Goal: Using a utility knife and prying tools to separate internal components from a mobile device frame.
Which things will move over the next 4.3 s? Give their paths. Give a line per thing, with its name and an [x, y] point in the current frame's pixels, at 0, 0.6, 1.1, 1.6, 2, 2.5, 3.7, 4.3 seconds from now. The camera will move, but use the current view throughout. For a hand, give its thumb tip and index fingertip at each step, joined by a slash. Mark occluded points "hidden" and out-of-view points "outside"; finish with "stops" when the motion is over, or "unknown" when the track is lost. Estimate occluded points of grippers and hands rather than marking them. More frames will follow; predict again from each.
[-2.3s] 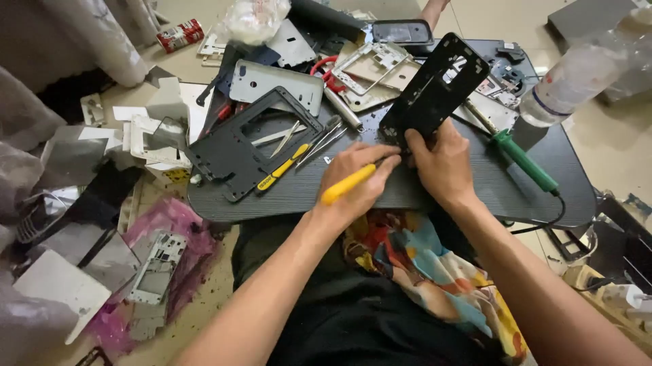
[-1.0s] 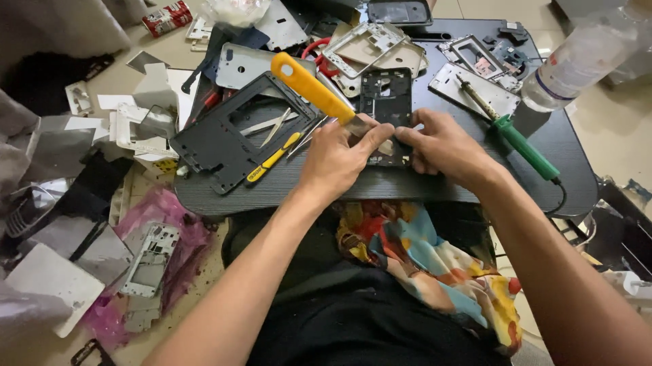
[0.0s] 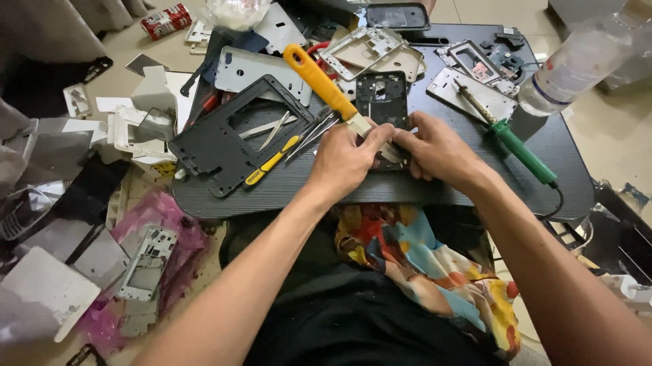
yellow-handled utility knife: [340, 104] [381, 198] [351, 174] [364, 169] [345, 149] [318, 138] [342, 163] [293, 140]
black phone midframe: [382, 119] [422, 101] [444, 102] [443, 100] [442, 99] [443, 102] [440, 98] [421, 116]
left hand: [395, 128]/[388, 151] [398, 172]/[396, 175] [381, 157]/[390, 152] [381, 156]/[391, 150] [382, 151]/[389, 149] [371, 143]/[377, 139] [385, 160]/[392, 157] [360, 131]/[361, 127]
right hand: [400, 133]/[401, 135] [417, 127]/[421, 127] [420, 130]/[420, 129] [419, 129]/[419, 125] [420, 126]/[422, 124] [419, 127]/[419, 124] [420, 126]/[420, 123] [418, 127]/[421, 136]

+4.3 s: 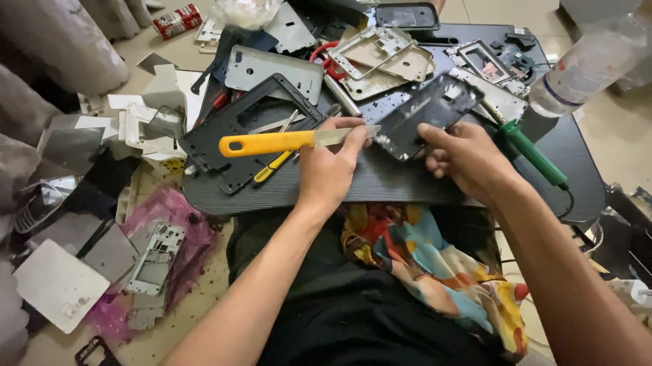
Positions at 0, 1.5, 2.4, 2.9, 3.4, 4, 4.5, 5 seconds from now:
yellow-handled utility knife: [300, 140] [304, 146] [341, 210] [326, 219] [328, 208] [336, 215] [336, 213] [322, 204]
black phone midframe: [427, 116] [392, 158] [391, 160] [379, 168] stops
left hand: [366, 131]/[367, 127] [356, 113]/[360, 119] [362, 172]/[355, 141] [356, 171]/[355, 207] [358, 171]/[359, 197] [363, 174]/[364, 204] [363, 169]/[351, 186] [348, 168]/[341, 179]
right hand: [425, 127]/[427, 136] [384, 154]/[387, 133] [387, 173]/[410, 131] [368, 192]/[398, 147] [367, 192]/[396, 148] [369, 191]/[397, 147] [371, 192]/[397, 148] [384, 161]/[403, 148]

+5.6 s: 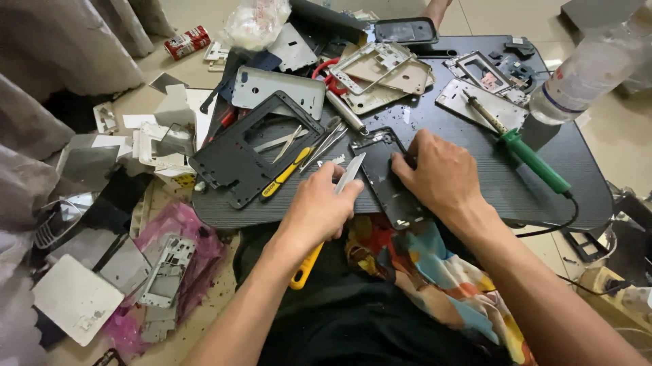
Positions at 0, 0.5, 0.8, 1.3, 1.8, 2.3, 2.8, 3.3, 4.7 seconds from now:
yellow-handled utility knife: [326, 220] [327, 219] [327, 219] [329, 220] [337, 193] [336, 186] [333, 175] [329, 177] [318, 193]
black phone midframe: [389, 177] [387, 190] [386, 185] [392, 183] [388, 160] [381, 155] [388, 146] [387, 153] [383, 150]
left hand: [356, 185]/[343, 181] [356, 187]/[343, 176] [355, 191]/[346, 173] [357, 190]/[350, 175] [362, 173]/[365, 177] [369, 161]/[364, 178] [365, 156]/[362, 180] [371, 154]/[356, 172] [359, 170]/[347, 181]
right hand: [397, 155]/[417, 158] [394, 182]/[403, 135] [396, 171]/[400, 135] [409, 176]/[413, 130] [412, 162]/[432, 128] [393, 156]/[428, 127] [401, 156]/[437, 111] [427, 122]/[419, 128] [387, 160]/[416, 114]

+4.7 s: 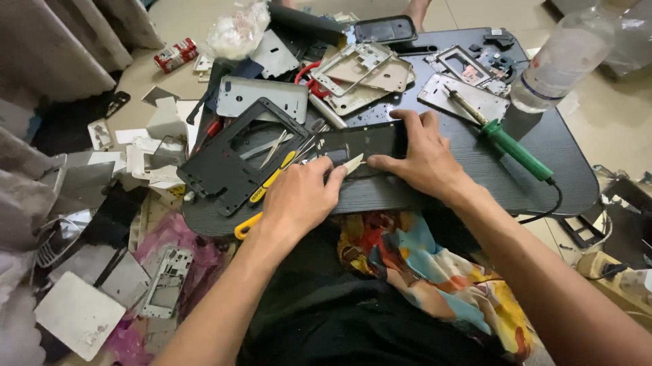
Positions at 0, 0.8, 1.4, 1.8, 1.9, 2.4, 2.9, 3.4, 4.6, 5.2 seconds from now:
yellow-handled utility knife: [301, 195] [308, 181] [307, 173] [310, 178] [311, 183] [309, 189] [309, 181] [312, 187] [310, 185] [312, 191]
left hand: [338, 171]/[329, 181] [355, 167]/[343, 175] [359, 165]/[347, 173] [365, 175]/[350, 179] [365, 176]/[348, 182] [363, 179]/[348, 187] [367, 172]/[350, 180] [370, 176]/[353, 184] [369, 175]/[355, 182] [367, 178]/[350, 187]
right hand: [368, 158]/[395, 112] [395, 139]/[396, 116] [391, 136]/[398, 129] [389, 137]/[395, 130] stops

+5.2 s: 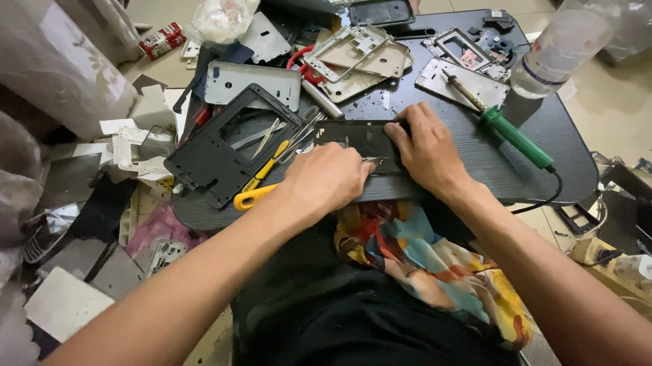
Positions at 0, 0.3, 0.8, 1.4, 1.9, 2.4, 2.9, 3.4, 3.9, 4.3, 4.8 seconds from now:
yellow-handled utility knife: [309, 181] [304, 168] [304, 173] [305, 172] [305, 168] [306, 167] [304, 166] [305, 146] [301, 160] [304, 150] [308, 135]
black phone midframe: [364, 146] [365, 146] [363, 146] [363, 147] [365, 146] [365, 147] [364, 147] [367, 147] [365, 146] [367, 159] [364, 161]
left hand: [365, 166]/[348, 176] [364, 163]/[347, 170] [365, 159]/[343, 173] [366, 161]/[347, 173] [362, 163]/[347, 167] [369, 161]/[349, 169] [368, 161]/[342, 169] [368, 159]/[346, 159] [343, 154]/[336, 147] [358, 158]/[347, 158] [360, 151]/[353, 151]

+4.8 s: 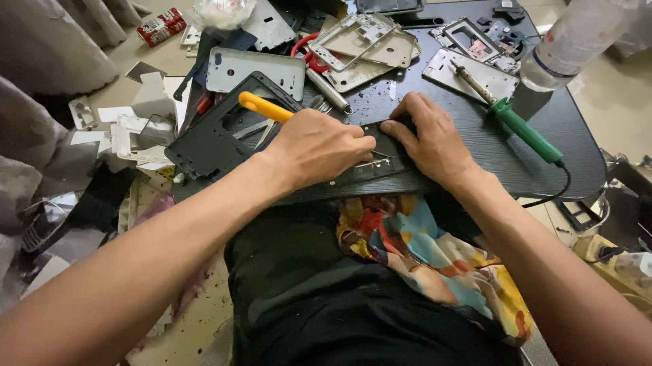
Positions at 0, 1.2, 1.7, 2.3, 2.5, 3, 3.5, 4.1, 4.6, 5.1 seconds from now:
yellow-handled utility knife: [311, 127] [299, 168] [313, 160] [314, 175] [316, 180] [330, 208] [338, 215] [336, 208] [332, 202] [330, 198]
black phone midframe: [368, 155] [379, 141] [390, 148] [386, 148] [391, 154] [384, 160] stops
left hand: [364, 144]/[357, 144] [344, 145]/[337, 156] [339, 148]/[345, 128] [338, 166]/[340, 163] [340, 167]/[343, 149] [353, 184]/[342, 219] [348, 184]/[344, 204] [353, 180]/[344, 193] [357, 174]/[344, 189] [359, 173]/[339, 178]
right hand: [386, 124]/[394, 117] [384, 170]/[403, 124] [387, 175]/[418, 135] [388, 134]/[404, 127] [397, 128]/[404, 125] [399, 134]/[412, 134] [400, 133]/[414, 139] [400, 136]/[413, 139] stops

